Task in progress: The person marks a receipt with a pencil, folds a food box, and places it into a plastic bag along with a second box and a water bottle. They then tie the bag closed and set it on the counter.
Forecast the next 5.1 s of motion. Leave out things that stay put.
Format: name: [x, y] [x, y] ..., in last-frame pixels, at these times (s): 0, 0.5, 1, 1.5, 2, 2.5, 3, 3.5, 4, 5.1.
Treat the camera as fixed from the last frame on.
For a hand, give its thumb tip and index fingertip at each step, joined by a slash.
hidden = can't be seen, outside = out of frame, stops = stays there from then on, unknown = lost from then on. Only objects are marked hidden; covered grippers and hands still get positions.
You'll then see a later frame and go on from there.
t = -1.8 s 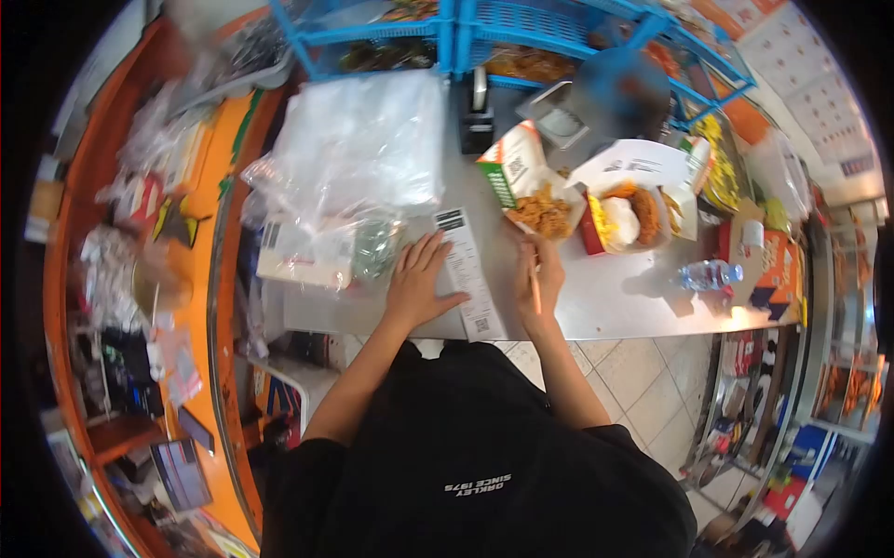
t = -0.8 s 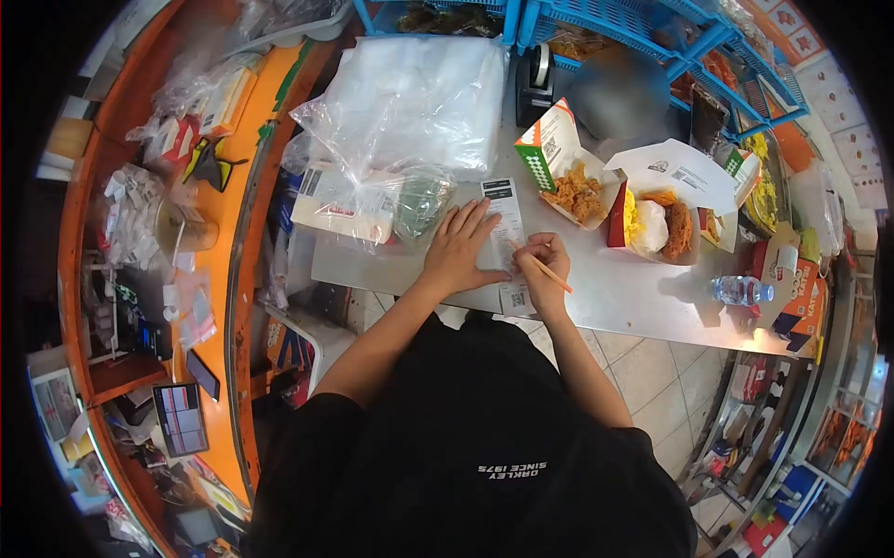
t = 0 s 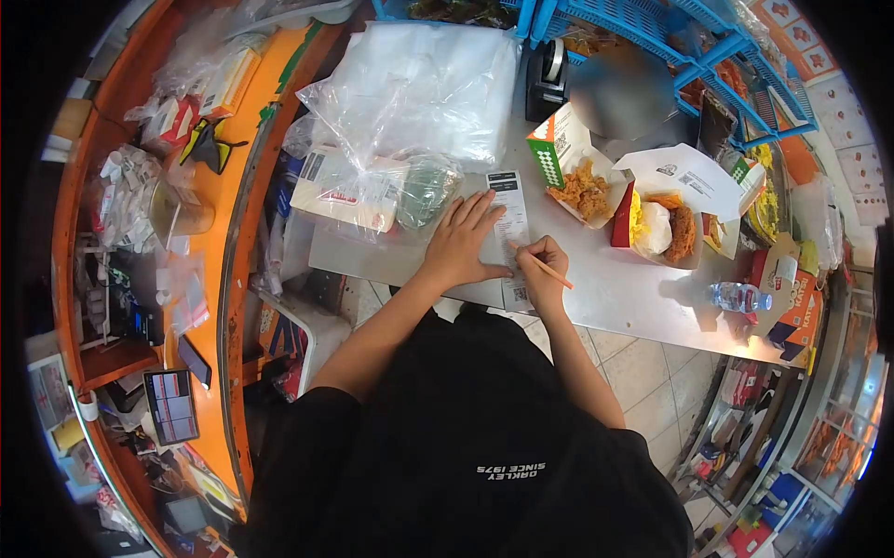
orange pencil: [548, 269] [537, 283] [538, 286] [547, 279] [544, 272] [541, 269] [546, 278] [548, 277] [547, 277] [675, 279]
right hand: [519, 245]/[526, 253] [519, 252]/[526, 259] [520, 255]/[528, 262] [527, 248]/[533, 256] [521, 244]/[527, 251] [516, 247]/[521, 253] [533, 245]/[539, 256] [525, 255]/[530, 262] [522, 253]/[529, 261] [682, 237]/[686, 230]

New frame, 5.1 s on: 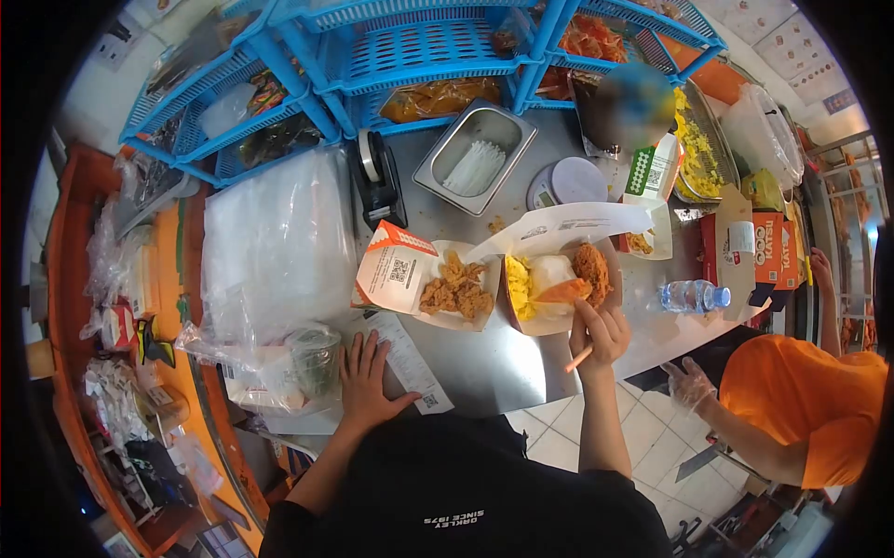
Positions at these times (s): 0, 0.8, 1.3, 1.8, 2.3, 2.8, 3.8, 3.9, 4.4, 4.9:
orange pencil: [578, 359] [404, 121] [520, 154] [550, 362] [448, 392] [451, 397] [449, 408] [451, 398] [430, 367] [627, 290]
brown sauce packet: hidden hidden [493, 105] [551, 246] stops
right hand: [579, 300]/[577, 296] [407, 118]/[403, 114] [483, 151]/[461, 124] [584, 350]/[542, 345] [418, 375]/[420, 373] [416, 379]/[425, 384] [427, 378]/[435, 386] [430, 379]/[438, 383] [427, 374]/[435, 371] [630, 295]/[633, 295]

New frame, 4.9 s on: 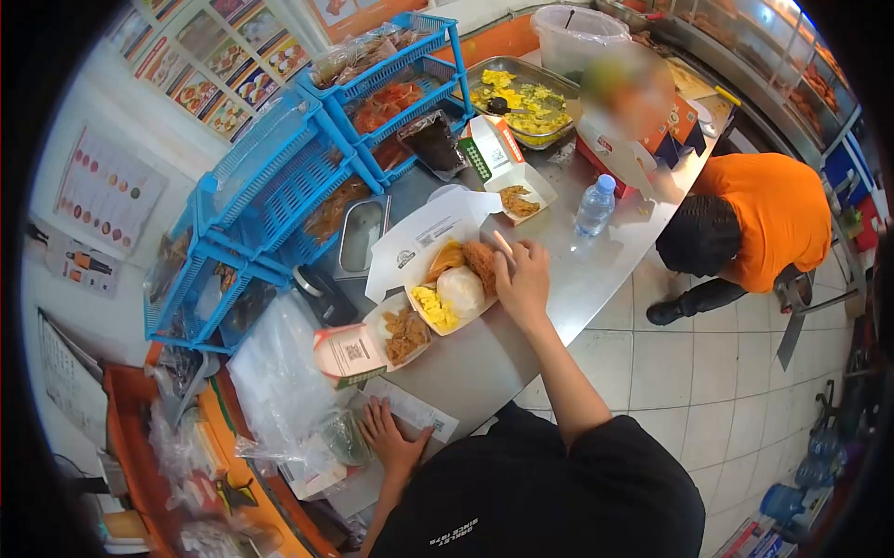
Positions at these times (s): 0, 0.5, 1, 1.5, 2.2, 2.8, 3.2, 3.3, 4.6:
orange pencil: [504, 247] [425, 384] [378, 414] [348, 413] hidden hidden hidden hidden hidden
plastic bag with meal box and green item: [321, 449] [321, 449] [321, 449] [321, 449] [308, 467] [223, 473] [194, 481] stops
left hand: [431, 426]/[382, 397] [424, 426]/[374, 400] [424, 427]/[372, 401] [314, 482]/[300, 483] [297, 557]/[293, 556] outside outside outside outside
right hand: [504, 249]/[515, 247] [434, 391]/[443, 387] [396, 410]/[384, 399] [366, 440]/[358, 434] [314, 466]/[304, 463] [211, 445]/[205, 447] [189, 481]/[185, 484] [197, 491]/[194, 495] [198, 496]/[194, 503]

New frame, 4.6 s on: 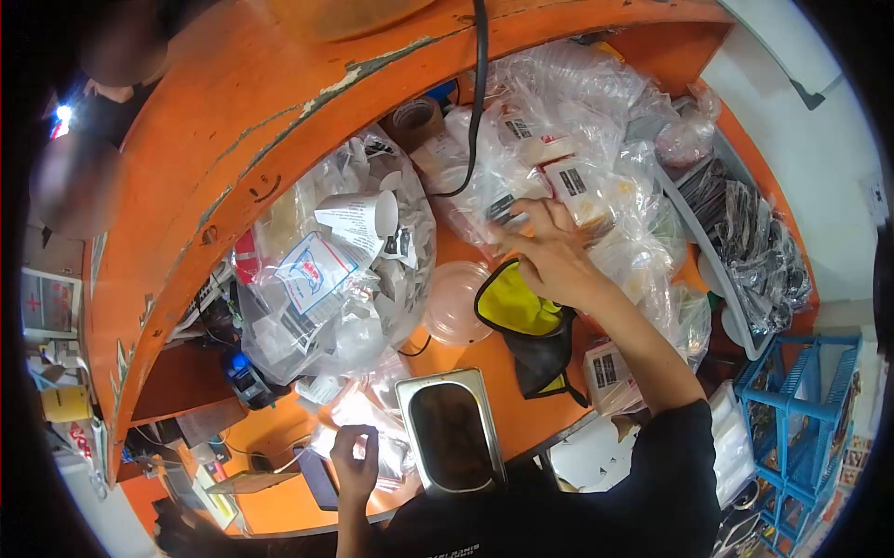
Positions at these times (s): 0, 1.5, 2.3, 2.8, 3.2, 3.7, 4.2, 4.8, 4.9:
plastic bag with red and white meal box: [542, 128] [526, 339] [463, 417] [435, 430] [436, 432] [585, 175] [544, 89] [542, 95] [545, 106]
left hand: [370, 434]/[372, 429] [468, 462]/[452, 386] [389, 496]/[411, 424] [379, 494]/[398, 429] [399, 499]/[411, 432] [369, 472]/[373, 424] [330, 435]/[338, 424] [348, 445]/[352, 438] [351, 450]/[352, 443]
right hand: [527, 248]/[500, 230] [555, 416]/[564, 369] [414, 548]/[357, 532] outside [465, 555]/[457, 547] [636, 179]/[631, 169] [575, 74]/[579, 77] [539, 130]/[545, 107] [540, 142]/[540, 110]

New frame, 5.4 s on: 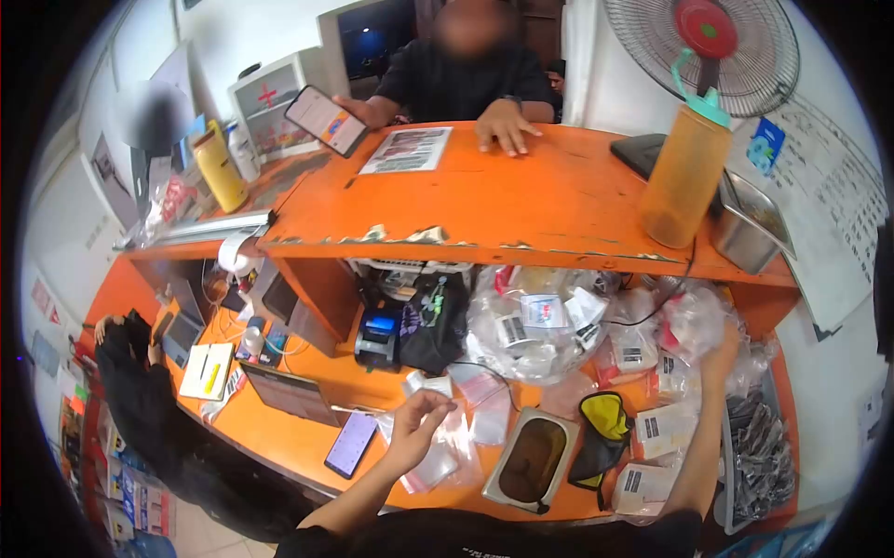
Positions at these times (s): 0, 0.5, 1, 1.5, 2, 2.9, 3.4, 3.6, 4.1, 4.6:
plastic bag with red and white meal box: [691, 324] [666, 317] [472, 142] [475, 144] [475, 144] hidden hidden hidden hidden hidden
left hand: [445, 406]/[448, 401] [396, 428]/[399, 424] [336, 441]/[339, 439] [358, 449]/[362, 446] outside unknown
right hand: [715, 342]/[723, 320] [707, 344]/[742, 307] [475, 117]/[477, 107] [446, 246]/[449, 197] outside unknown

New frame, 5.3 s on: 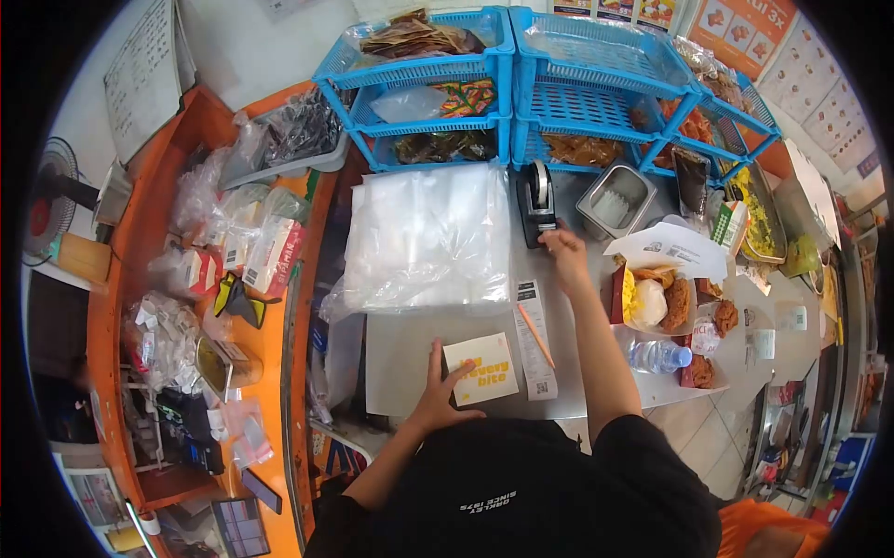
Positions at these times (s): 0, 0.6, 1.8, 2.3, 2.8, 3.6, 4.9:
small fried chicken box: [481, 368] [433, 334] [439, 349] [423, 350] stops
large chicken and rice meal box: [655, 294] [655, 294] [655, 294] [651, 309] [634, 349] [618, 361] [615, 362]
water bottle with blue cap: [658, 357] [658, 357] [526, 346] [490, 338] stops
left hand: [483, 408]/[473, 363] [438, 349]/[413, 319] [505, 381]/[491, 336] [535, 350]/[488, 330] [624, 282]/[630, 276] [592, 358]/[565, 339] [581, 388]/[599, 381]
right hand: [545, 225]/[538, 232] [453, 348]/[448, 359] [528, 361]/[540, 339] [615, 355]/[623, 345] [692, 310]/[693, 301] [645, 370]/[667, 356] [641, 395]/[643, 369]

